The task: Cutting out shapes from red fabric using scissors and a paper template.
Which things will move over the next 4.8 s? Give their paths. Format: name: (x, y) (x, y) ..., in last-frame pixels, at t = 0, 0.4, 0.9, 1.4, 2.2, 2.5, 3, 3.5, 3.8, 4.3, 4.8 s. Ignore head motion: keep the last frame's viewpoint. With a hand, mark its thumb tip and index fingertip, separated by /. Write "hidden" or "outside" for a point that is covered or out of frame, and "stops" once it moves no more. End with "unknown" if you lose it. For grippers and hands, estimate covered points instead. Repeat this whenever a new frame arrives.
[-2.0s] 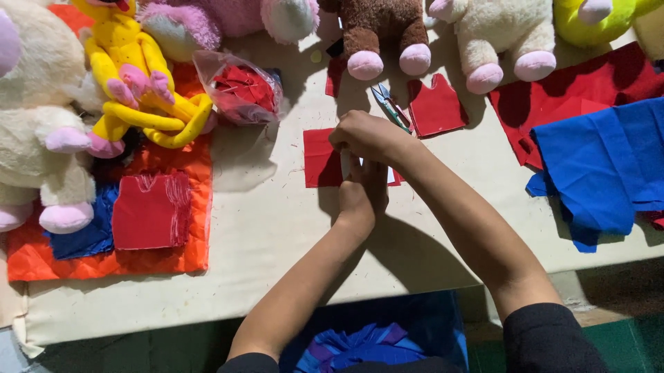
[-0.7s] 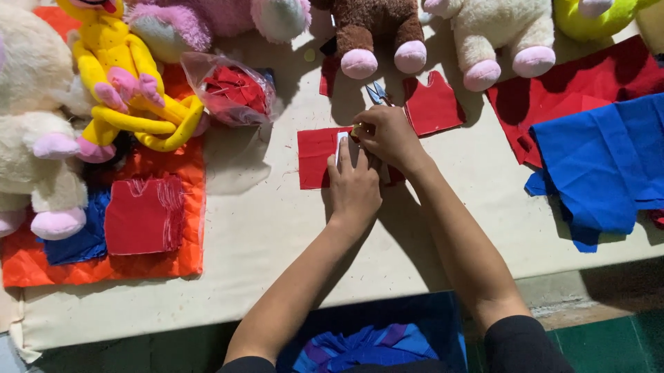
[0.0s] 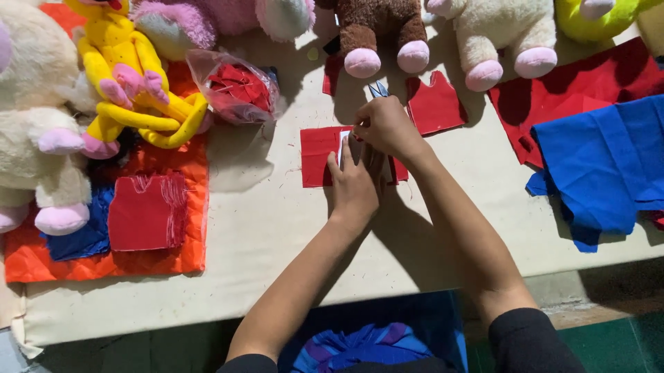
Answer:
yellow tailor's chalk: hidden hidden hidden hidden hidden hidden hidden hidden hidden (369, 106) (380, 123)
left hand: (368, 181)/(363, 165) (359, 194)/(353, 191) (367, 185)/(359, 185) (370, 180)/(366, 158) (368, 181)/(369, 184) (369, 183)/(374, 181) (371, 182)/(369, 182) (368, 181)/(370, 180) (368, 182)/(362, 182) (373, 178)/(378, 160) (376, 174)/(378, 152)
right hand: (356, 129)/(354, 129) (361, 133)/(363, 137) (355, 134)/(356, 138) (363, 136)/(363, 140) (364, 135)/(362, 138) (371, 123)/(368, 128) (362, 138)/(359, 138) (365, 127)/(361, 129) (362, 137)/(360, 134) (372, 109)/(371, 98) (383, 124)/(381, 112)

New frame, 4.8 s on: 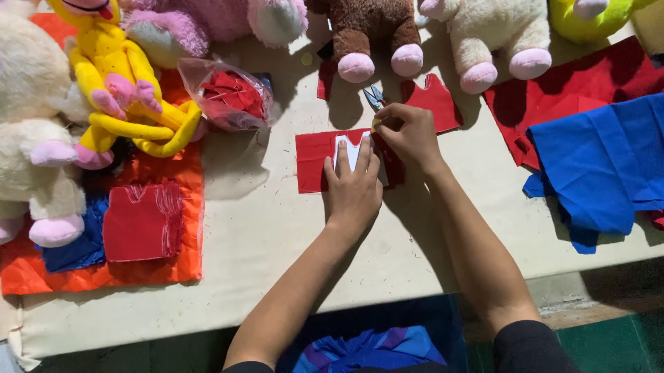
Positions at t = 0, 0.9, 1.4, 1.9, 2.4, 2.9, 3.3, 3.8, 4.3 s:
yellow tailor's chalk: (376, 126) (376, 133) (378, 136) (379, 142) (381, 148) (384, 150) (385, 153) (388, 164) (398, 166)
right hand: (378, 128)/(375, 116) (379, 130)/(376, 122) (382, 134)/(378, 125) (386, 139)/(380, 133) (389, 141)/(381, 138) (389, 146)/(386, 142) (389, 150)/(388, 144) (389, 162)/(389, 155) (400, 163)/(397, 154)

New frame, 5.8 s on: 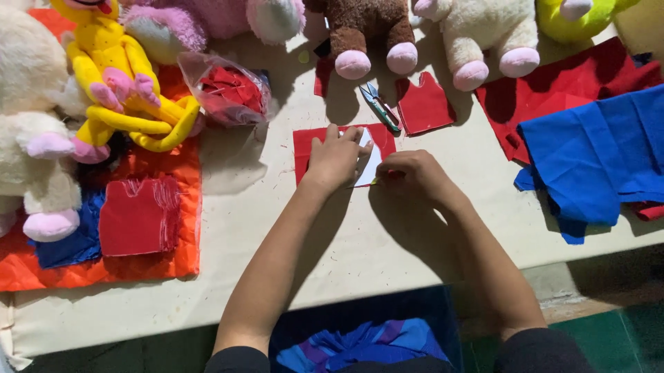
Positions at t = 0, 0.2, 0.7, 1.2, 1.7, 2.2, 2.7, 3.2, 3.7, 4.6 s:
white paper template: (359, 160) (359, 160) (359, 160) (345, 164) (284, 179) stops
yellow tailor's chalk: (375, 181) (368, 182) (396, 138) (395, 134) (378, 150) (311, 156) (276, 160) stops
thread snip scissors: (380, 109) (380, 109) (380, 109) (380, 109) (380, 109) (380, 109) (378, 102) (399, 90) (403, 111) (385, 125)
red fabric piece with chalk outline: (351, 157) (351, 157) (351, 157) (351, 157) (351, 157) (351, 157) (351, 157) (360, 158) (357, 154) (352, 175)
left hand: (351, 173)/(365, 156) (352, 174)/(366, 158) (355, 174)/(367, 156) (350, 179)/(349, 149) (350, 165)/(348, 147) (309, 156)/(312, 148) (339, 139)/(328, 129) (346, 144)/(341, 130) (350, 134)/(346, 124) (358, 155)/(359, 149)
right hand: (387, 183)/(378, 174) (381, 184)/(372, 178) (399, 141)/(402, 133) (399, 138)/(401, 130) (385, 151)/(382, 143) (393, 139)/(391, 132) (383, 120)/(387, 108) (404, 106)/(399, 98) (411, 100)/(394, 104) (357, 143)/(358, 143)

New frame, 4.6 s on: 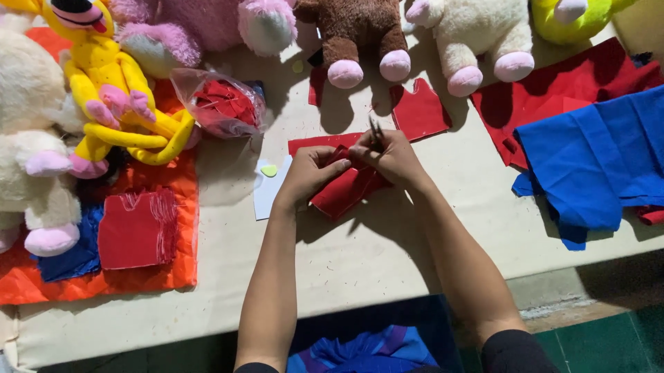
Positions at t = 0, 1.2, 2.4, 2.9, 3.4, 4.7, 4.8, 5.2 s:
thread snip scissors: (376, 135) (366, 127) (353, 137) (356, 133) (361, 130) (384, 120) (387, 118) (398, 112)
red fabric piece with chalk outline: (344, 184) (320, 128) (303, 127) (311, 128) (318, 130) (343, 150) (344, 147) (350, 145)
left hand: (350, 164)/(352, 159) (335, 138)/(322, 127) (319, 141)/(297, 121) (328, 144)/(307, 120) (333, 148)/(316, 124) (317, 128)/(323, 136) (314, 128)/(319, 145) (308, 127)/(317, 151)
right hand: (349, 152)/(350, 152) (351, 133)/(354, 150) (359, 130)/(352, 158) (363, 129)/(358, 157) (367, 127)/(359, 155) (361, 140)/(364, 140) (365, 138)/(368, 138) (375, 129)/(375, 131)

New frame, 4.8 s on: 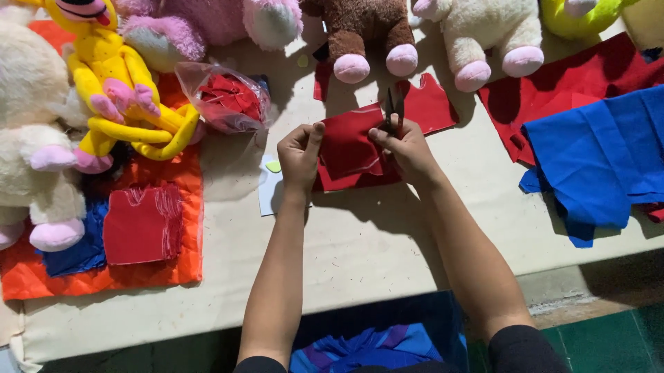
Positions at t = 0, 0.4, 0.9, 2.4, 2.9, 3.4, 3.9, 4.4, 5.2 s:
thread snip scissors: (394, 113) (406, 107) (391, 119) (346, 137) (347, 141) (347, 141) (347, 140) (349, 139) (356, 134)
red fabric piece with chalk outline: (351, 142) (357, 140) (371, 169) (306, 131) (307, 134) (306, 132) (306, 130) (308, 131) (309, 121)
left hand: (321, 123)/(326, 140) (314, 122)/(324, 147) (355, 167)/(356, 171) (325, 132)/(314, 125) (332, 133)/(313, 119) (330, 130)/(311, 117) (334, 131)/(316, 118) (335, 132)/(320, 118) (342, 129)/(322, 114)
right hand: (371, 133)/(374, 133) (382, 124)/(382, 126) (378, 141)/(376, 144) (352, 137)/(344, 150) (352, 139)/(346, 152) (351, 139)/(345, 153) (353, 137)/(347, 152) (354, 137)/(350, 154) (361, 130)/(347, 142)

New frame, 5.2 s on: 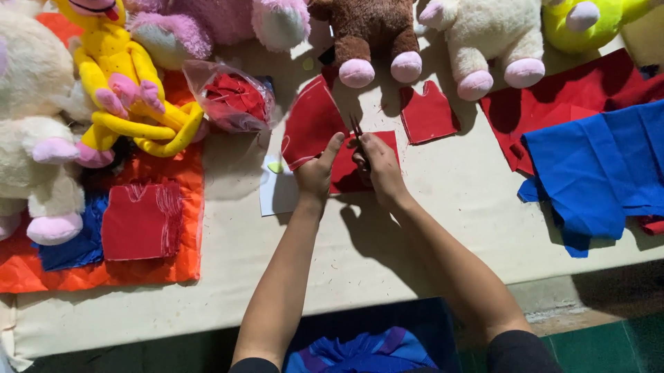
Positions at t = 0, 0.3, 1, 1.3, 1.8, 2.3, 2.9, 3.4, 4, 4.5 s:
thread snip scissors: (359, 138) (375, 126) (356, 150) (362, 142) (367, 138) (372, 129) (370, 130) (353, 144) (363, 138) (370, 129)
red fabric piece with chalk outline: (313, 123) (324, 127) (318, 127) (324, 129) (329, 131) (333, 134) (330, 133) (312, 127) (322, 129) (331, 132)
left hand: (346, 132)/(326, 116) (353, 141)/(345, 127) (342, 136)/(320, 120) (346, 134)/(328, 119) (352, 137)/(334, 123) (359, 142)/(341, 125) (354, 139)/(335, 123) (338, 134)/(315, 120) (348, 137)/(330, 123) (358, 143)/(340, 124)
right hand: (364, 134)/(349, 145) (360, 135)/(359, 137) (362, 133)/(354, 155) (372, 134)/(365, 159) (374, 130)/(368, 157) (379, 128)/(370, 150) (381, 129)/(370, 152) (360, 137)/(354, 166) (371, 132)/(364, 156) (381, 128)/(371, 154)

